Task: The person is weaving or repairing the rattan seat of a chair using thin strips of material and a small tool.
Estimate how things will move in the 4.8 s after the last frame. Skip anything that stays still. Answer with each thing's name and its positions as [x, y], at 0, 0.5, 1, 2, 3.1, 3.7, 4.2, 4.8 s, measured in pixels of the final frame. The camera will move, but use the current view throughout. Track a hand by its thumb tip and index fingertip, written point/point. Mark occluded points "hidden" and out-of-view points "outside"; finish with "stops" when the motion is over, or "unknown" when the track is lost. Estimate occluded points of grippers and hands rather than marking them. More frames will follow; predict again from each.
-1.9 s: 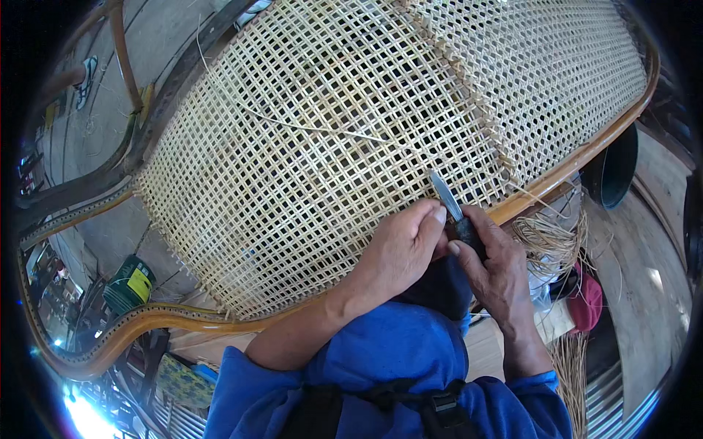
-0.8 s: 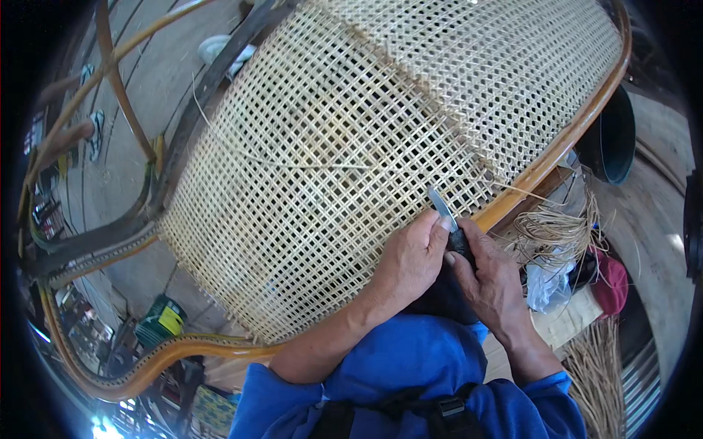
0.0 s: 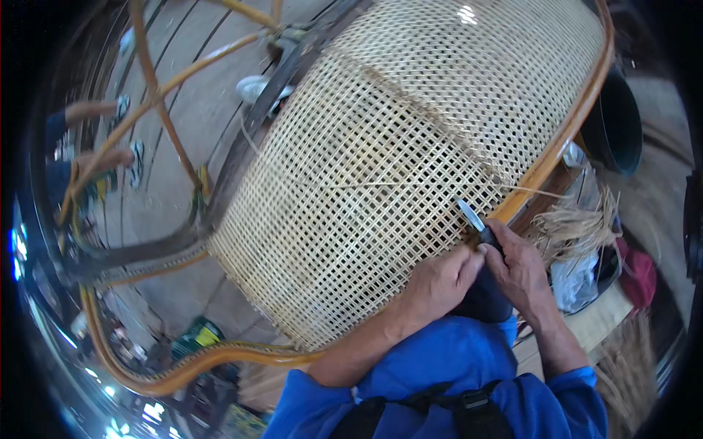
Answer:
small knife with dark handle: [480, 226] [498, 209] [499, 208] [487, 195] [369, 274] [410, 221] [365, 176] [356, 153]
thin rattan strip: [335, 187] [335, 187] [335, 187] [335, 187] hidden hidden [382, 160] [430, 174]
left hand: [478, 265]/[468, 266] [442, 318]/[439, 312] [439, 327]/[440, 318] [431, 324]/[433, 320] [369, 247]/[383, 253] [412, 203]/[416, 216] [374, 181]/[379, 188] [377, 180]/[379, 179]
right hand: [485, 250]/[490, 224] [497, 224]/[510, 210] [496, 224]/[512, 210] [489, 210]/[507, 201] [441, 127]/[430, 115] [407, 147]/[376, 136] [377, 164]/[381, 155] [417, 194]/[426, 202]

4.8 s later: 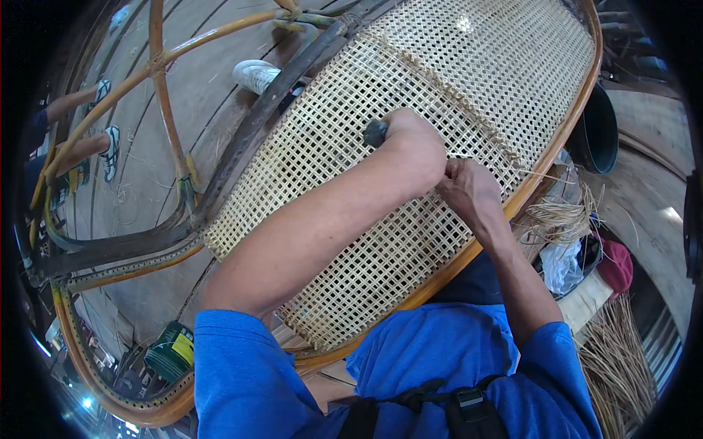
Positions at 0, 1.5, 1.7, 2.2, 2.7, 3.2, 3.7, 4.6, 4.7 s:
small knife with dark handle: [387, 135] [367, 126] [357, 139] [360, 130] [357, 133] [311, 130] [322, 142] [338, 133] [331, 128]
thin rattan strip: [450, 161] [431, 167] [427, 171] [420, 166] [413, 161] [405, 156] [404, 159] [404, 164] [398, 165]
left hand: [409, 163]/[407, 163] [394, 162]/[390, 160] [394, 163]/[389, 163] [402, 160]/[399, 158] [396, 162]/[391, 159] [386, 154]/[361, 143] [378, 155]/[363, 156] [390, 160]/[374, 151] [383, 156]/[365, 146]
right hand: [442, 179]/[449, 188] [429, 178]/[435, 186] [427, 181]/[432, 189] [424, 174]/[432, 181] [422, 177]/[427, 184] [424, 170]/[427, 161] [414, 162]/[419, 164] [410, 168]/[418, 166] [411, 167]/[419, 158]

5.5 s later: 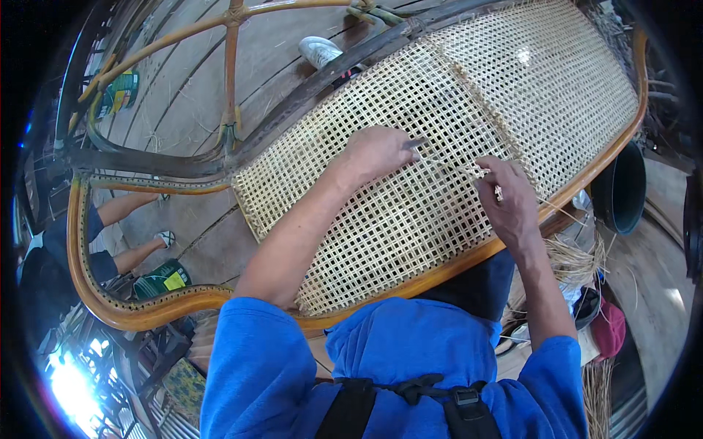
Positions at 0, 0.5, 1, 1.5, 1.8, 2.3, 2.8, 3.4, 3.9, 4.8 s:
small knife with dark handle: [403, 147] [296, 118] [232, 163] [246, 220] [263, 257] [278, 243] [266, 209] [470, 132] [413, 138] [371, 146]
thin rattan strip: [442, 165] [383, 140] [382, 147] [382, 147] [382, 147] [382, 147] hidden hidden hidden [434, 143]
left hand: [415, 153]/[393, 157] [310, 119]/[301, 116] [235, 163]/[228, 175] [244, 211]/[259, 210] [252, 227]/[270, 240] [266, 217]/[282, 224] [265, 201]/[272, 199] [471, 128]/[469, 138] [425, 133]/[416, 145] [391, 144]/[396, 144]
right hand: [481, 179]/[479, 160] [461, 174]/[461, 162] [481, 165]/[480, 154] [515, 202]/[519, 197] [541, 204]/[547, 200] [545, 146]/[543, 140] [423, 135]/[423, 127] [502, 68]/[499, 72] [442, 141]/[442, 138] [463, 148]/[470, 154]

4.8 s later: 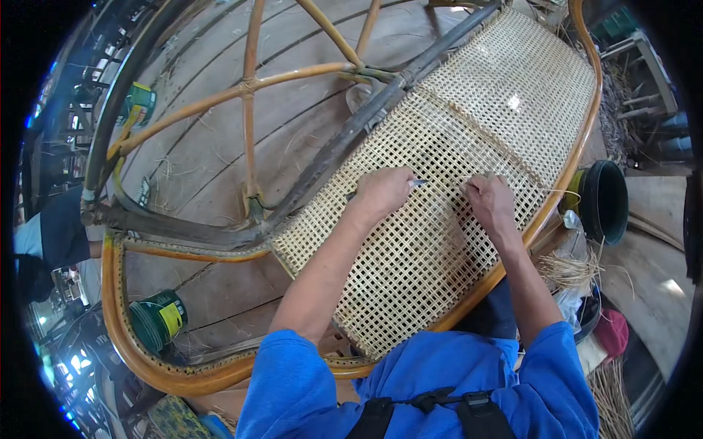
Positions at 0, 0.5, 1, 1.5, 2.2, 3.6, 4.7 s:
small knife with dark handle: [387, 189] [397, 195] [390, 186] [387, 172] [338, 172] [390, 197] [463, 238]
thin rattan strip: [442, 184] [444, 198] hidden hidden [404, 177] [348, 158] [385, 188]
left hand: [405, 186]/[407, 188] [416, 189]/[411, 189] [422, 186]/[418, 189] [421, 184]/[414, 182] [383, 174]/[367, 172] [414, 189]/[404, 184] [450, 209]/[475, 219]
right hand: [463, 188]/[468, 192] [459, 203]/[464, 208] [445, 200]/[451, 200] [443, 192]/[444, 193] [438, 191]/[439, 192] [553, 183]/[560, 174] [477, 261]/[472, 230]

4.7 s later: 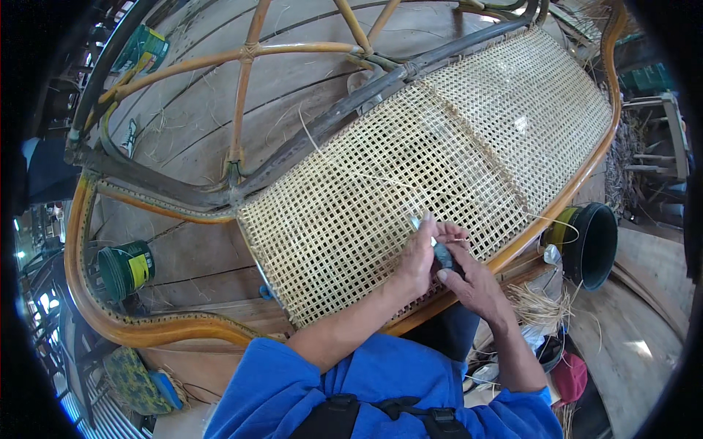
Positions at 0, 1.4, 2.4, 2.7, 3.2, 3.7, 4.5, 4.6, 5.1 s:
small knife with dark handle: [435, 245] [456, 222] [458, 216] [452, 202] [449, 179] [449, 176] [440, 184] [439, 184] [445, 179]
left hand: [429, 211]/[454, 228] [451, 212]/[464, 226] [417, 218]/[415, 210] [409, 220]/[410, 202] [434, 257]/[433, 231] stops
right hand: [444, 273]/[447, 239] [460, 239]/[461, 212] [472, 228]/[472, 212] [462, 208]/[469, 207] [454, 183]/[466, 182] [454, 180]/[466, 179] [446, 188]/[459, 186] [445, 188]/[458, 188] [449, 183]/[459, 183]

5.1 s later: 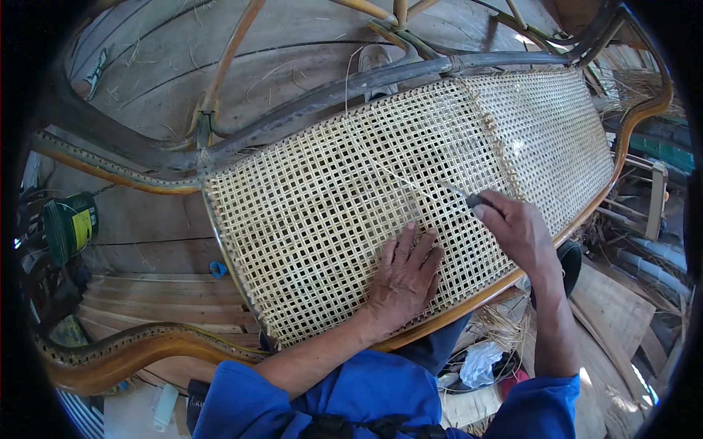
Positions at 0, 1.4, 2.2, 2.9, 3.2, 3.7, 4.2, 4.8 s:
small knife with dark handle: [471, 200] [475, 178] [512, 246] [330, 297] [337, 291] [490, 267] [490, 257] [489, 252]
left hand: [433, 276]/[437, 248] [399, 206]/[409, 186] [369, 382]/[368, 377] [321, 273]/[348, 278] [332, 265]/[356, 274] [491, 250]/[492, 262] [492, 243]/[494, 261] [490, 235]/[496, 254]
right hand: [478, 208]/[481, 207] [484, 200]/[487, 189] [518, 259]/[521, 253] [367, 289]/[373, 271] [399, 206]/[408, 191] [485, 290]/[502, 262] [486, 279]/[498, 256] [487, 275]/[498, 250]

